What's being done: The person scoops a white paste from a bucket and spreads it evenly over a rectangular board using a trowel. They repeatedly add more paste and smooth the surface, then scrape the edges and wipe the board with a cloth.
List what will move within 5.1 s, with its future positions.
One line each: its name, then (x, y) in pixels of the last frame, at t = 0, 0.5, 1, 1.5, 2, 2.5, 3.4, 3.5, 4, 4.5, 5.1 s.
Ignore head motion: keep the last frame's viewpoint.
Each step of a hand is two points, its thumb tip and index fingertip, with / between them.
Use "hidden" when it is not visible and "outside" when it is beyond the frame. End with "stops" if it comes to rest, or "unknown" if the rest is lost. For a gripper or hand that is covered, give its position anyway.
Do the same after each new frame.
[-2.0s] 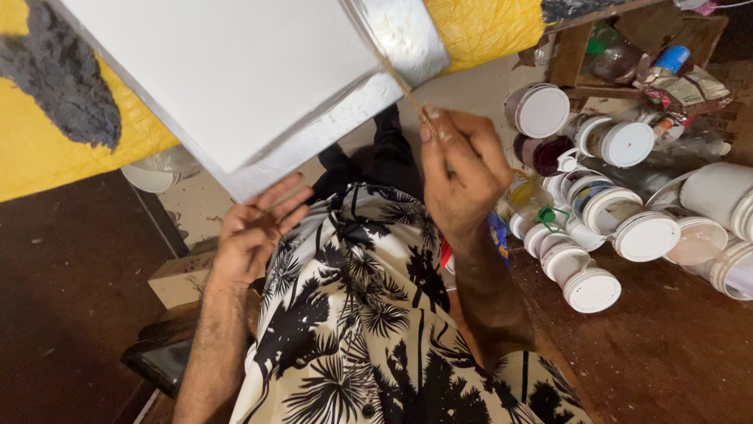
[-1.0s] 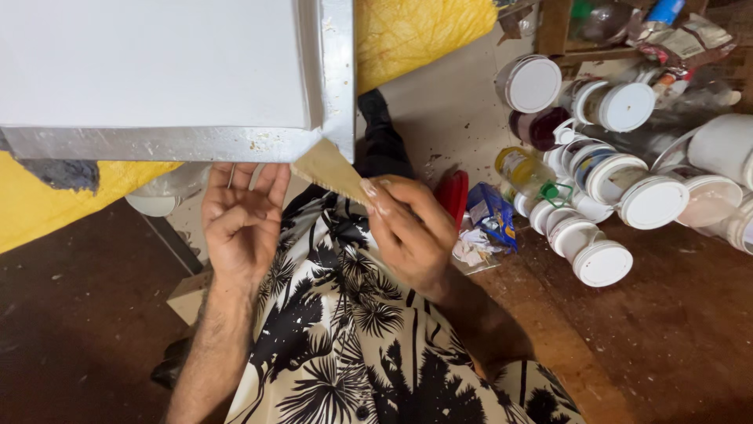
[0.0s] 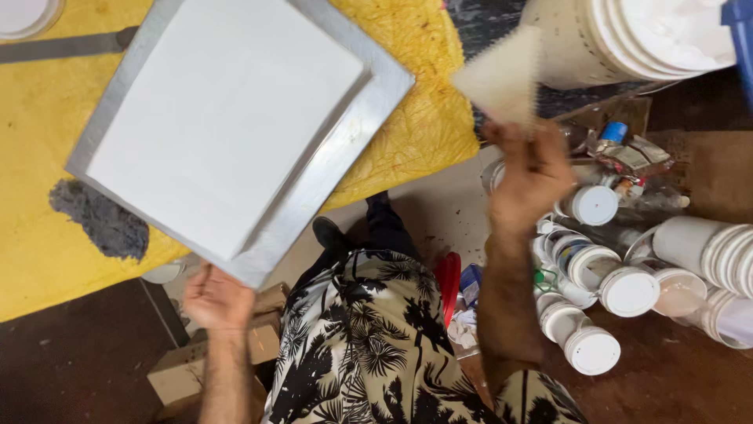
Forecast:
white frosted cake on silver board: (235, 118) (233, 113) (247, 150) (265, 167) (276, 158) (206, 122) (229, 81) (233, 77) (264, 74) (258, 85) (275, 118)
triangular serrated scraper: (506, 80) (342, 41) (336, 201) (386, 233) (430, 190) (661, 10) (480, 81) (489, 60) (499, 108) stops
small rectangular scraper card: hidden hidden hidden hidden hidden hidden hidden hidden outside (450, 60) (417, 125)
left hand: (198, 267)/(209, 231) (232, 290)/(225, 239) (251, 290)/(245, 236) (313, 306)/(308, 250) (292, 300)/(290, 246) (266, 298)/(256, 248) (170, 264)/(184, 229) (176, 264)/(189, 230) (148, 265)/(160, 234) (183, 242)/(208, 200) (236, 263)/(220, 209)
right hand: (510, 124)/(510, 124) (359, 66)/(362, 46) (354, 225)/(357, 214) (404, 246)/(407, 232) (418, 198)/(419, 198) (624, 53)/(634, 34) (489, 98)/(497, 81) (465, 90)/(469, 73) outside (466, 53)/(471, 39) (429, 114)/(434, 106)

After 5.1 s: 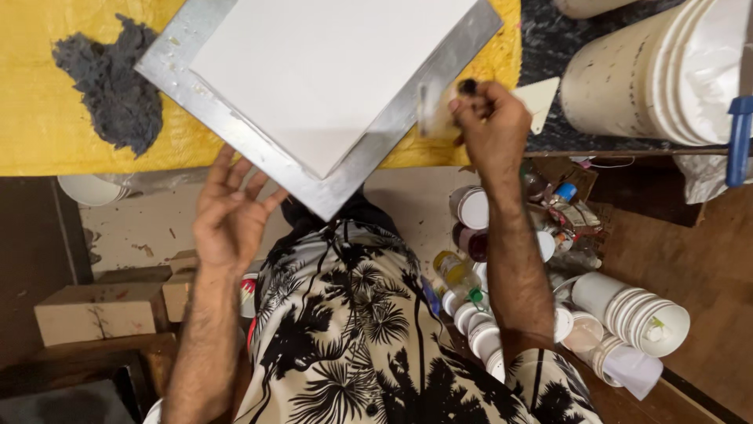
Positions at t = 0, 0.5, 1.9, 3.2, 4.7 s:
white frosted cake on silver board: (329, 59) (333, 95) (323, 117) (444, 71) (444, 71)
small rectangular scraper card: (445, 108) (445, 179) (374, 204) (345, 279) hidden
dark grey cloth: (114, 85) (114, 85) (114, 85) (197, 84) (153, 247)
left hand: (249, 192)/(239, 137) (251, 223)/(256, 180) (272, 247)/(274, 191) (221, 100)/(174, 48) (214, 231)/(197, 223)
right hand: (459, 101)/(465, 94) (458, 172)/(463, 163) (395, 193)/(397, 180) (369, 270)/(369, 249) (232, 243)/(235, 242)

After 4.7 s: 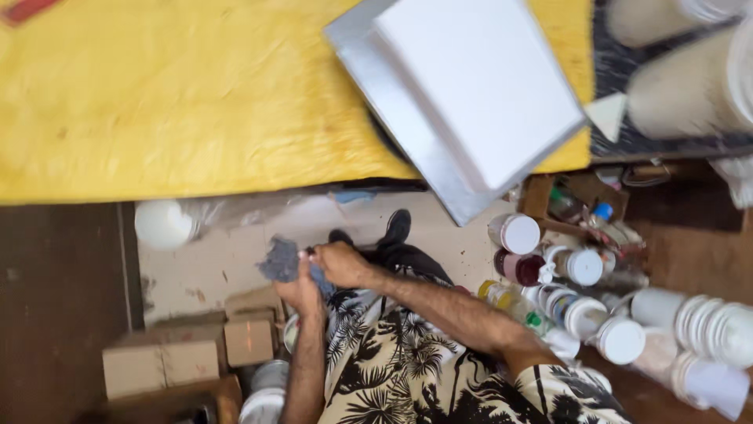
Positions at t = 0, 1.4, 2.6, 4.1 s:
white frosted cake on silver board: (471, 88) (348, 103) (522, 170) (435, 134)
dark grey cloth: (284, 261) (315, 134) stops
black cake turntable: (386, 134) hidden (97, 146) (89, 101)
left hand: (307, 249)/(288, 241) (359, 169)/(335, 149) (154, 153)/(107, 161) (384, 219)/(398, 213)
right hand: (316, 261)/(316, 260) (533, 155)/(503, 135) (580, 306)/(571, 270) (666, 85)/(674, 66)

